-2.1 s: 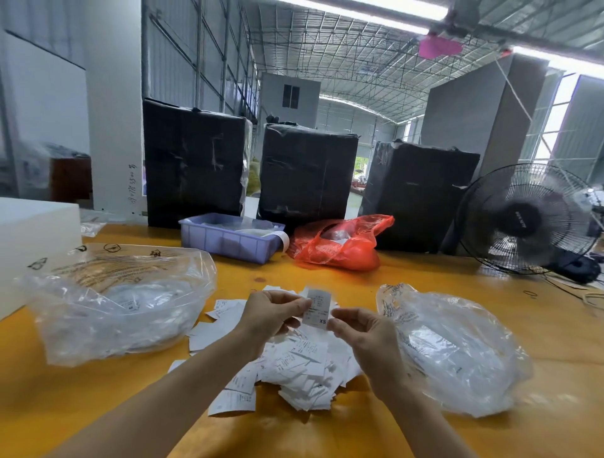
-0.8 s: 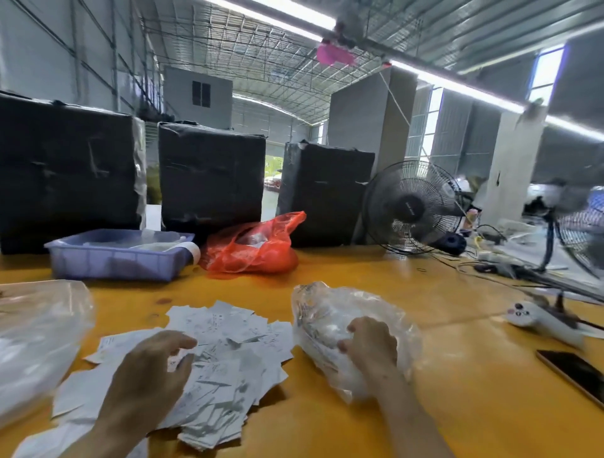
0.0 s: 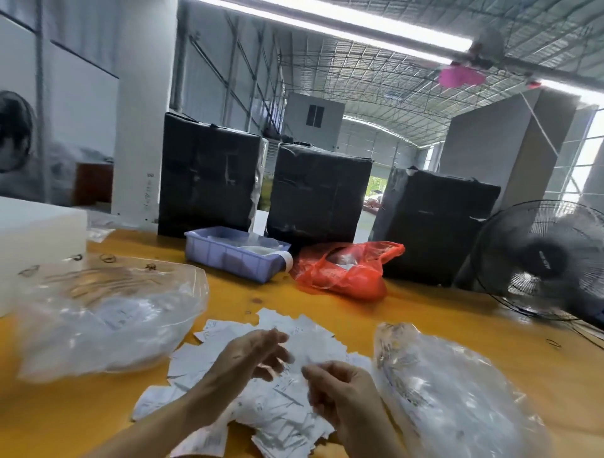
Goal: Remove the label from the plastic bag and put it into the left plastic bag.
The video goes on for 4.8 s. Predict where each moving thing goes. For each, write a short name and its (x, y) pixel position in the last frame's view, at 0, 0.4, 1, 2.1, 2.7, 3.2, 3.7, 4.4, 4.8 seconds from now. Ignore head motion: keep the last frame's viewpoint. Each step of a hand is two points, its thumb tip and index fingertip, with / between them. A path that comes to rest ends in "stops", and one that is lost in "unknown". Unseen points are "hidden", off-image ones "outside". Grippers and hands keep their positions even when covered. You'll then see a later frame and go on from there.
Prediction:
small clear plastic sleeve: (302, 364) (280, 366) (293, 359) (278, 361) (280, 352) (278, 375) (286, 368) (288, 376) (286, 378)
white printed label: hidden hidden hidden (308, 360) (290, 372) (289, 376) (322, 357) (313, 361) (306, 368)
left hand: (282, 334)/(290, 340) (281, 348)/(279, 353) (288, 367)/(281, 362) (279, 366)/(274, 349) (278, 339)/(267, 324) (289, 400)/(292, 372) (292, 376)/(287, 376) (292, 382)/(293, 379) (291, 387)/(291, 383)
right hand: (296, 371)/(303, 383) (282, 367)/(281, 370) (306, 345)/(302, 364) (314, 357)/(310, 358) (284, 365)/(282, 367) (280, 368)/(284, 388) (312, 362)/(323, 352) (308, 360)/(309, 362) (301, 366)/(302, 367)

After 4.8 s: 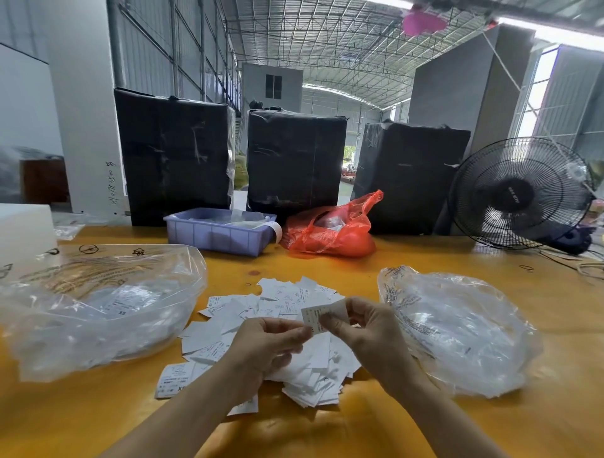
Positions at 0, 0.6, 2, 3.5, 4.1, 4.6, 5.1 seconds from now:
small clear plastic sleeve: (308, 329) (308, 327) (309, 327) (304, 341) (298, 338) (295, 341) (314, 333)
white printed label: (325, 315) (332, 308) (332, 312) (307, 339) (299, 337) (295, 342) (314, 335)
left hand: (314, 335)/(312, 332) (313, 336)/(312, 334) (312, 324)/(314, 330) (312, 328)/(314, 335) (303, 315)/(305, 328) (299, 311)/(302, 320) (308, 318)/(309, 334)
right hand: (320, 315)/(321, 315) (327, 310)/(329, 309) (325, 314)/(330, 314) (315, 327)/(303, 334) (316, 332)/(316, 331) (290, 352)/(294, 313) (324, 322)/(324, 322)

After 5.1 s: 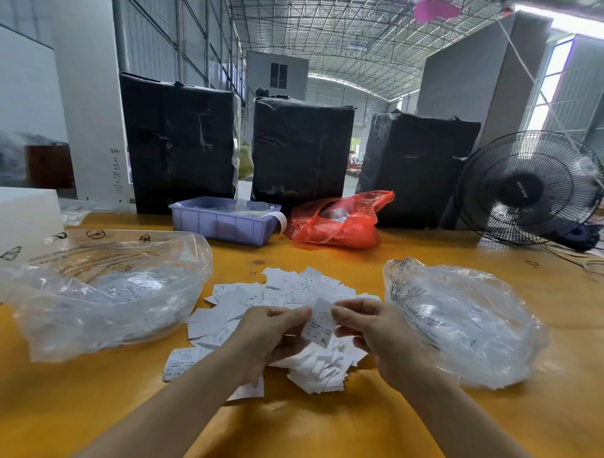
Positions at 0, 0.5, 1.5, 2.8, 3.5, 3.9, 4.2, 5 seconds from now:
small clear plastic sleeve: (320, 322) (306, 294) hidden hidden hidden hidden hidden hidden
white printed label: (320, 324) (305, 298) hidden hidden hidden hidden hidden hidden
small clear plastic sleeve: hidden hidden hidden (321, 311) (280, 308) (294, 312) (299, 310) (311, 308)
white printed label: hidden hidden hidden hidden hidden (325, 313) (351, 308) (347, 320)
left hand: (314, 307)/(315, 323) (296, 299)/(294, 304) (232, 251)/(231, 235) (322, 319)/(319, 319) (273, 301)/(273, 301) (290, 313)/(283, 303) (304, 317)/(293, 302) (310, 316)/(300, 284)
right hand: (330, 311)/(330, 311) (337, 305)/(334, 305) (447, 273)/(443, 285) (319, 306)/(319, 326) (294, 346)/(295, 345) (345, 312)/(335, 296) (360, 306)/(342, 294) (328, 306)/(330, 306)

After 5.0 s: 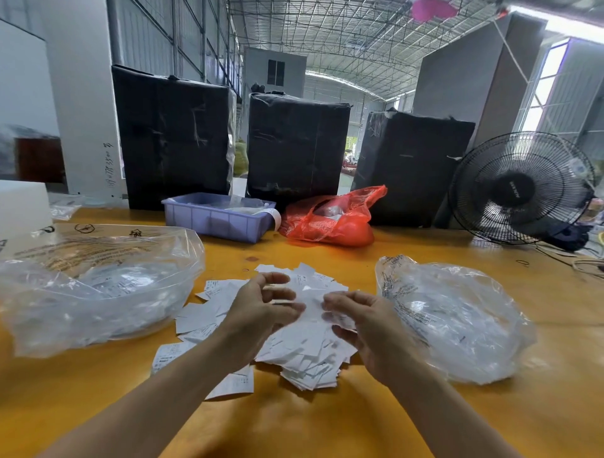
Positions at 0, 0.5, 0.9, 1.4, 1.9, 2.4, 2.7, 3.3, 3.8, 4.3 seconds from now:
small clear plastic sleeve: (302, 304) (308, 324) (302, 312) (305, 312) (301, 313) (301, 322) (300, 322) (303, 317) (287, 322) (308, 325)
white printed label: (338, 316) (333, 321) (335, 300) (333, 290) (323, 301) (308, 321) (306, 320) (304, 316) (287, 322) (308, 327)
left hand: (302, 312)/(292, 280) (310, 336)/(306, 328) (311, 326)/(308, 313) (313, 323)/(296, 303) (310, 323)/(296, 304) (308, 320)/(295, 301) (308, 316)/(295, 299) (299, 298)/(299, 307) (292, 284)/(292, 294) (312, 318)/(309, 321)
right hand: (320, 302)/(321, 302) (322, 295)/(319, 302) (340, 280)/(345, 288) (325, 296)/(338, 276) (316, 309)/(323, 294) (306, 315)/(299, 313) (303, 320)/(290, 311) (315, 308)/(306, 298) (287, 335)/(288, 289) (322, 305)/(323, 294)

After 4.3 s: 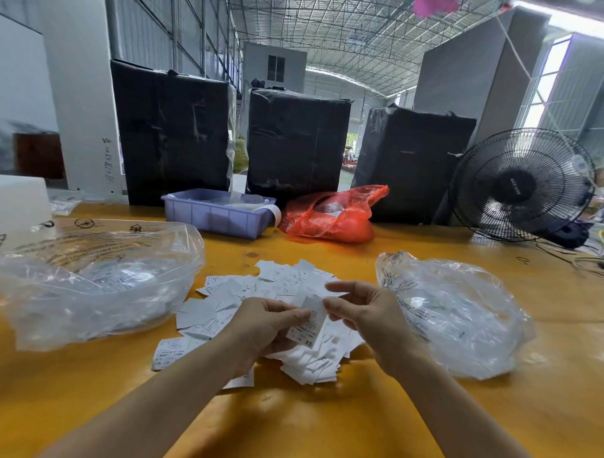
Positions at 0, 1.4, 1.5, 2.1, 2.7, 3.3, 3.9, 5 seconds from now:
small clear plastic sleeve: hidden hidden hidden (347, 276) (307, 303) (314, 307) (307, 303) (270, 281)
left hand: (312, 314)/(309, 317) (153, 243)/(136, 219) (199, 244)/(190, 221) (306, 263)/(315, 284) (303, 317)/(303, 308) (313, 316)/(309, 317) (304, 320)/(293, 293) (272, 282)/(265, 282)
right hand: (322, 301)/(323, 289) (436, 311)/(445, 314) (434, 303)/(440, 309) (355, 271)/(347, 270) (308, 311)/(309, 313) (316, 291)/(308, 308) (315, 291)/(311, 301) (272, 351)/(274, 315)

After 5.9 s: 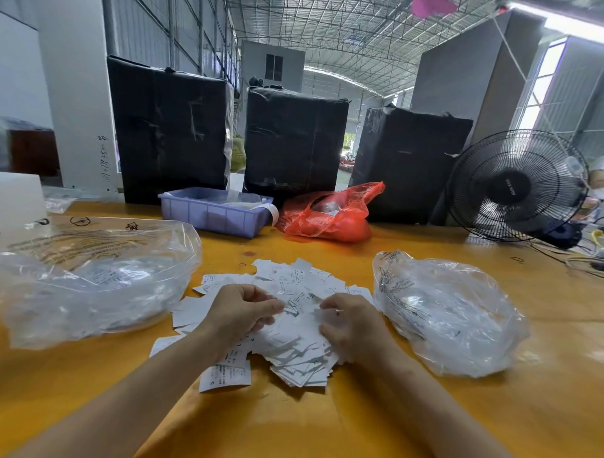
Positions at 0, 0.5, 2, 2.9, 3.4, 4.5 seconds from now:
small clear plastic sleeve: (286, 303) (287, 303) (304, 310) (303, 305) (302, 306) (302, 312)
white printed label: (327, 317) (311, 320) (322, 300) (330, 287) (331, 287) (323, 306)
left hand: (287, 305)/(278, 306) (288, 306)/(279, 305) (307, 316)/(302, 313) (307, 305)/(304, 308) stops
right hand: (318, 321)/(318, 301) (308, 317)/(310, 301) (319, 309)/(315, 302) (321, 295)/(325, 283) (321, 294)/(326, 283) (312, 318)/(315, 309)

